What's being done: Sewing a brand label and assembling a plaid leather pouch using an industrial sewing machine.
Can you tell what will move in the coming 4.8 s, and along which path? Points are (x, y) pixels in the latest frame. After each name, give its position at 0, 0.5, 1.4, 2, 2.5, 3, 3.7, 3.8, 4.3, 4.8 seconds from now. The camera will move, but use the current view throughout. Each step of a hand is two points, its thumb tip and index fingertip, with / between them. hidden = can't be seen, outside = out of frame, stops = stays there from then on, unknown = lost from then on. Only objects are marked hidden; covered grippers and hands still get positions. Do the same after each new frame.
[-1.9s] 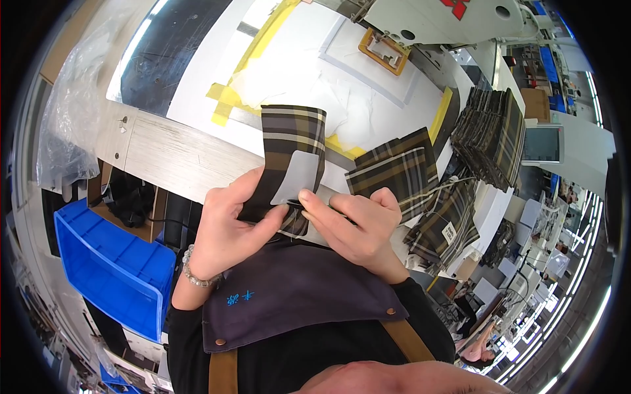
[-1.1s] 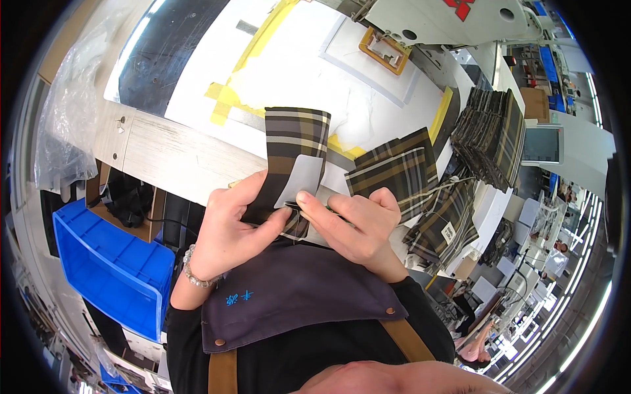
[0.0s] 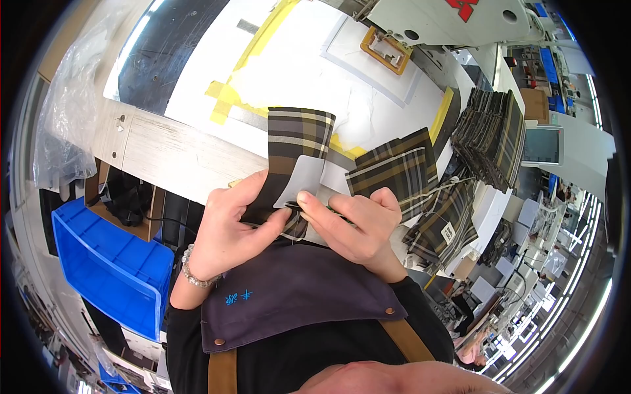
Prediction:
plaid fabric piece: (290, 160) (291, 161) (285, 180) (277, 166) (254, 176) stops
grey backing patch: (301, 179) (303, 181) (303, 188) (305, 166) (290, 156) stops
black and green thread snips: (301, 207) (300, 209) (366, 175) (367, 175) (354, 184) (303, 193) stops
left hand: (282, 214)/(284, 173) (283, 215)/(285, 177) (275, 205)/(281, 160) (295, 200)/(281, 162) (284, 199)/(267, 156) (280, 193)/(268, 172) (280, 193)/(267, 170) (281, 194)/(268, 172) (282, 193)/(271, 174) (281, 198)/(268, 176)
right hand: (322, 211)/(305, 194) (324, 214)/(303, 196) (331, 185)/(337, 138) (330, 175)/(349, 133) (328, 183)/(347, 151) (309, 201)/(310, 182) (309, 197)/(304, 180) (308, 197)/(303, 182) (320, 202)/(302, 184) (309, 201)/(310, 185)

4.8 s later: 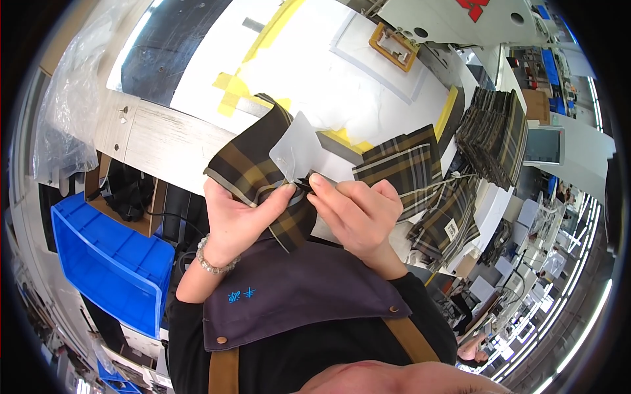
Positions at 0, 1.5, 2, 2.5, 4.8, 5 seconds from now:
plaid fabric piece: (259, 169) (257, 167) (263, 169) (259, 167) (269, 186) (277, 191)
grey backing patch: (297, 148) (296, 147) (301, 149) (297, 147) (308, 164) (316, 169)
black and green thread snips: (310, 187) (307, 186) (308, 186) (309, 187) (329, 199) (350, 207)
left hand: (290, 190)/(277, 167) (288, 190)/(277, 167) (292, 189)/(279, 167) (290, 189)/(277, 167) (303, 207)/(289, 177) (304, 213)/(291, 175)
right hand: (317, 194)/(320, 177) (317, 191)/(314, 180) (316, 192)/(313, 179) (316, 196)/(317, 178) (333, 203)/(336, 192) (340, 203)/(353, 192)

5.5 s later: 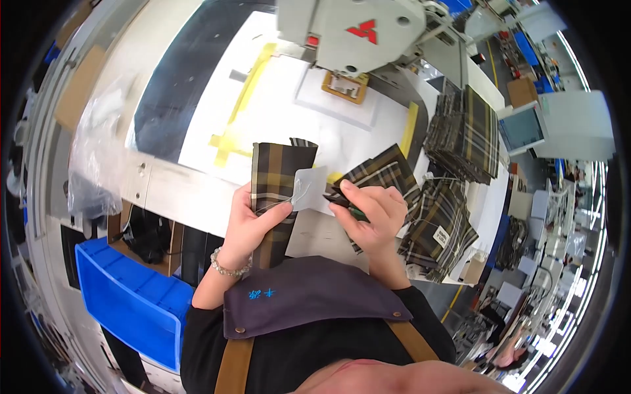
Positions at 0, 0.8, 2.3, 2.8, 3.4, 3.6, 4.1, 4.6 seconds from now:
plaid fabric piece: (276, 187) (323, 175) (295, 222) (286, 228) stops
grey backing patch: (310, 188) (356, 184) (340, 239) (329, 253) stops
black and green thread snips: (345, 204) (401, 197) (394, 238) (351, 262) (342, 265) (343, 264) (340, 262) (338, 262)
left hand: (289, 207)/(287, 186) (331, 190)/(335, 179) (303, 241)/(321, 232) (288, 254)/(304, 247) (286, 255)/(304, 245) (286, 254)/(304, 244) (293, 260)/(306, 243) (294, 258)/(304, 243)
right hand: (334, 203)/(348, 186) (376, 199)/(407, 165) (364, 239)/(387, 204) (348, 265)/(367, 241) (340, 269)/(354, 252) (341, 268)/(358, 251) (340, 267)/(355, 250) (341, 268)/(353, 252)

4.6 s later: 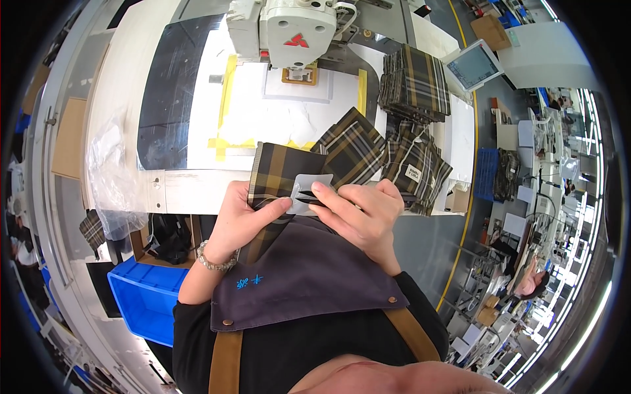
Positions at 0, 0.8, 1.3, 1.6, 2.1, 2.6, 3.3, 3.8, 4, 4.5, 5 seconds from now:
plaid fabric piece: (276, 184) (273, 187) (273, 188) (273, 189) (270, 192) (269, 194) (265, 192) (295, 198) (333, 199) (398, 207) (398, 242)
grey backing patch: (308, 192) (306, 193) (305, 194) (307, 195) (303, 195) (305, 199) (300, 201) (302, 214) (328, 219) (385, 221) (390, 242)
black and green thread snips: (315, 199) (314, 201) (313, 203) (315, 201) (311, 202) (308, 205) (334, 148) (300, 154) stops
left hand: (287, 203)/(292, 192) (285, 204)/(289, 194) (285, 206)/(289, 195) (285, 208)/(289, 197) (286, 208)/(288, 200) (285, 211)/(289, 205) (279, 208)/(280, 199) (286, 214)/(286, 201) (319, 208)/(320, 197) (382, 228)/(388, 216) (393, 244)/(396, 242)
right hand: (319, 203)/(319, 187) (319, 204)/(315, 190) (317, 206)/(315, 190) (319, 206)/(318, 189) (316, 208)/(315, 191) (315, 213)/(315, 194) (322, 158)/(329, 138) (333, 176)/(305, 176) (339, 214)/(332, 205) (397, 222)/(383, 226) (389, 252)/(377, 249)

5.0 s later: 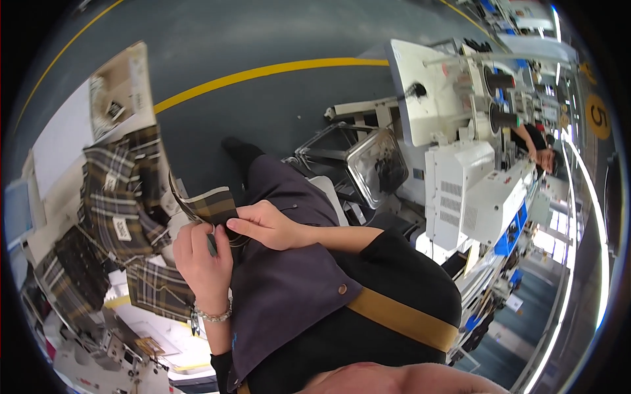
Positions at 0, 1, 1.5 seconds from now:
plaid fabric piece: (210, 208) (340, 158) (346, 180)
grey backing patch: (212, 244) (318, 172) (349, 199)
left hand: (214, 226)/(208, 229) (311, 162)/(308, 169) (342, 194)/(341, 189)
right hand: (229, 224)/(234, 233) (347, 158)/(339, 162) (351, 181)/(341, 177)

